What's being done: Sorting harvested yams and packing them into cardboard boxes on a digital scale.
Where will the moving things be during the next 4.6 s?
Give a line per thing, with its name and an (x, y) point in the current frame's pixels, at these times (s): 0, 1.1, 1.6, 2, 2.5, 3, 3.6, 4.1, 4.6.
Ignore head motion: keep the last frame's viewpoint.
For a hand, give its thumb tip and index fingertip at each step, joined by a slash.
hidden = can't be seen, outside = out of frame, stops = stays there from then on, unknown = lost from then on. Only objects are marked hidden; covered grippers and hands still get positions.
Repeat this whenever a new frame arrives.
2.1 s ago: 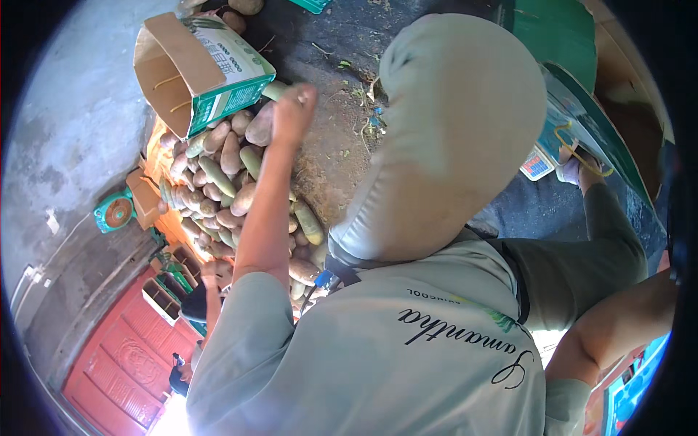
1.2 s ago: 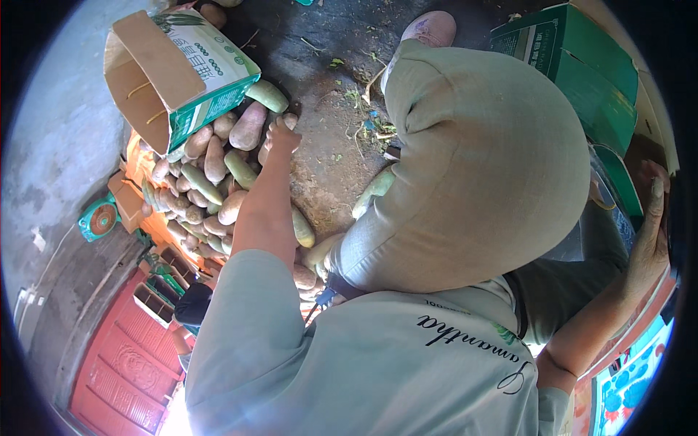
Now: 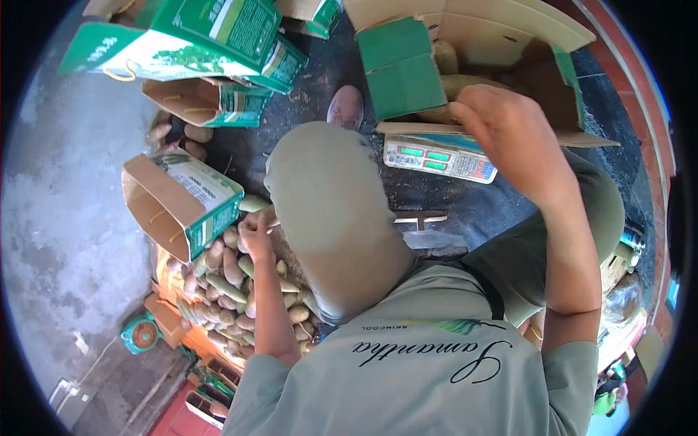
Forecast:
green cardboard box with yams: (474, 82) (460, 70) (461, 62) (466, 65) (471, 58) (475, 54) (485, 51) (478, 57) (473, 56)
long pointed green yam: (255, 275) (255, 275) (255, 275) (255, 275) (255, 275) (255, 275) (267, 256) (265, 261) (264, 247)
left hand: (268, 213)/(260, 217) (465, 24)/(445, 0) (225, 182)/(226, 174) (280, 252)/(282, 251) (290, 283)/(277, 283) (299, 280)/(299, 284) (293, 255)/(298, 258) (301, 251)/(305, 252) (291, 228)/(297, 225)
right hand: (464, 111)/(479, 115) (446, 141)/(446, 131) (449, 132)/(457, 119) (455, 114)/(459, 101) (461, 105)/(461, 89) (470, 97)/(470, 74) (477, 92)/(473, 73) (466, 102)/(467, 76) (482, 94)/(480, 70)

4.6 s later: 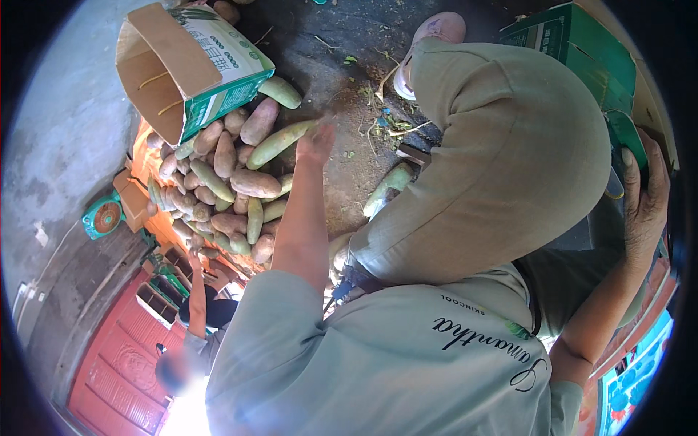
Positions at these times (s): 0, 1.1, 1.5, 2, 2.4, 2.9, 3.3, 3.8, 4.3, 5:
green cardboard box with yams: (594, 82) (596, 87) (597, 96) (621, 118) (627, 110) (634, 125) (636, 124) (629, 116) (624, 124) (624, 124)
plump brown yam: (256, 183) (275, 185) (309, 169) (306, 127) outside hidden (625, 90) stops
left hand: (311, 129)/(318, 127) (274, 170)/(246, 170) (311, 167)/(291, 152) (303, 141)/(281, 122) outside unknown
right hand: (631, 152)/(637, 132) (633, 147)/(638, 125) (625, 144)/(633, 126) (622, 168)/(633, 160) unknown

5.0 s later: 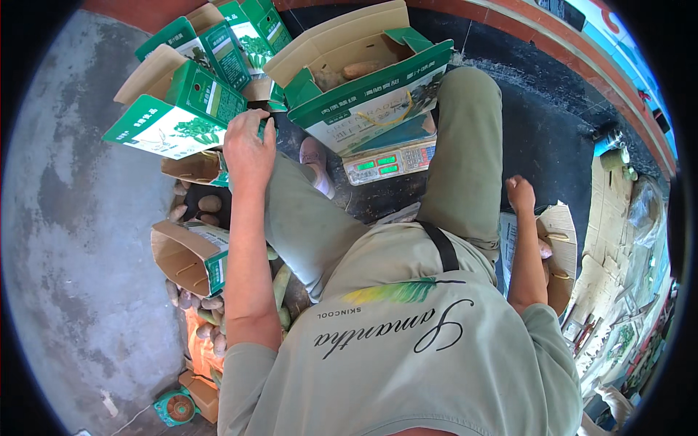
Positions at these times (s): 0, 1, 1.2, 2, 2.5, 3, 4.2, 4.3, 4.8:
green cardboard box with yams: (360, 85) (360, 85) (360, 85) (351, 69) (364, 75) (434, 67) (560, 163) stops
left hand: (271, 123)/(267, 117) (308, 121)/(301, 114) (315, 127)/(305, 110) (316, 116)/(310, 103) (331, 114)/(325, 107) (384, 97)/(383, 92) (294, 97)/(290, 92) (291, 106)/(285, 102) (293, 109)/(285, 109)
right hand: (511, 179)/(514, 181) (522, 204)/(525, 202) (515, 196)/(517, 196) (362, 21)/(359, 13) (361, 35)/(360, 36) (474, 42)/(479, 41) (506, 91)/(507, 85) (467, 82)/(468, 80) (409, 68)/(416, 85)

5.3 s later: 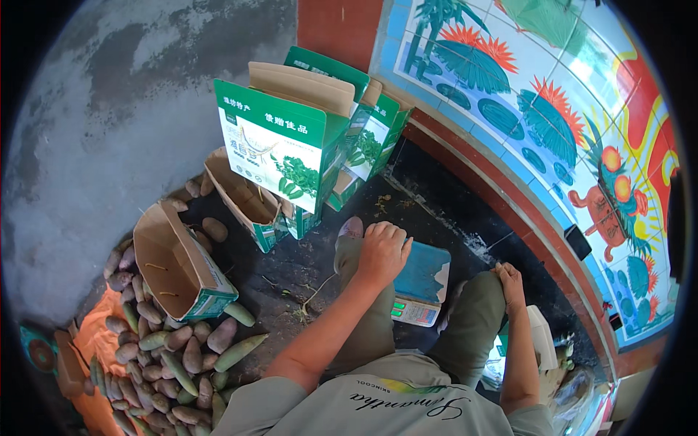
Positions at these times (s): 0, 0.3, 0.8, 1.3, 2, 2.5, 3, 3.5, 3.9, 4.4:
empty green cardboard box: (286, 131) (286, 131) (286, 131) (286, 131) (284, 137) (272, 157) (279, 132) (436, 216) (431, 246) (426, 260)
left hand: (411, 240)/(404, 239) (412, 241)/(405, 239) (397, 243)/(391, 240) (391, 242)/(385, 238) (325, 146)/(287, 129) (263, 147)/(248, 144) (261, 145)/(258, 134) (409, 193)/(407, 187) (406, 222)/(404, 216) (393, 239)/(389, 236)
right hand: (498, 265)/(497, 276) (490, 263)/(490, 272) (457, 263)/(459, 268) (429, 274)/(433, 269) (431, 285)/(436, 278) (433, 277)/(435, 270) (437, 252)/(438, 244) (531, 198)/(516, 192) (518, 207)/(499, 215) (490, 227)/(488, 239)

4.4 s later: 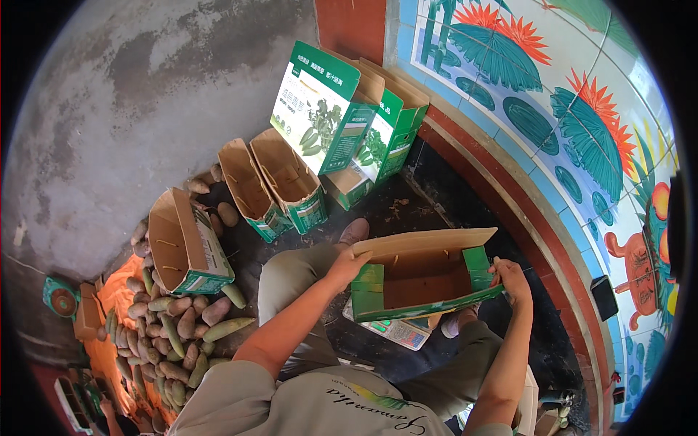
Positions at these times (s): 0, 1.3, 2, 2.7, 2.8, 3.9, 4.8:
left hand: (374, 253)/(375, 248) (371, 251)/(364, 245) (372, 249)/(367, 245) (367, 255)/(354, 241) (368, 258)/(352, 242) (364, 266)/(355, 240) (264, 335)/(261, 330)
right hand: (497, 258)/(493, 272) (483, 280)/(485, 287) (481, 273)/(488, 274) (455, 259)/(463, 260) (455, 256)/(463, 257) (459, 247)/(462, 240) (456, 252)/(457, 235)

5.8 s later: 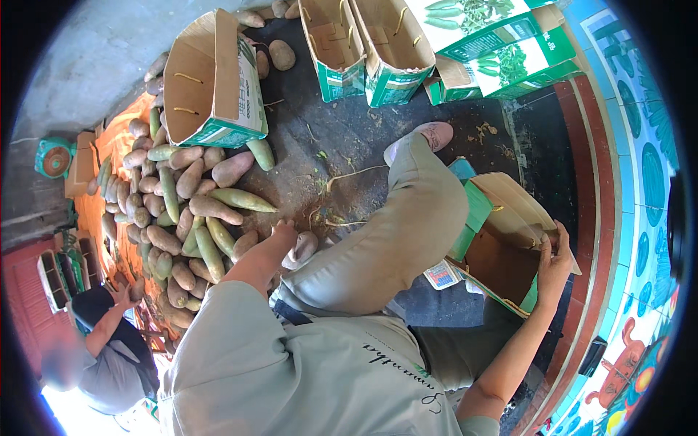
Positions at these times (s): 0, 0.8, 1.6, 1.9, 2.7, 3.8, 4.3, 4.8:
thick green yam with root: hidden hidden (350, 129) (503, 187) hidden hidden hidden hidden
left hand: (293, 256)/(293, 238) (281, 258)/(287, 246) (329, 139)/(301, 107) (454, 166)/(440, 109) (496, 251)/(508, 226) (362, 141)/(360, 137) (307, 234)/(313, 227) (300, 251)/(305, 243)
right hand: (549, 238)/(558, 222) (547, 242)/(558, 223) (542, 234)/(552, 221) (549, 231)/(556, 224) (549, 232)/(556, 229) (552, 232)/(560, 231) (554, 233)/(560, 234) (556, 238)/(562, 236)

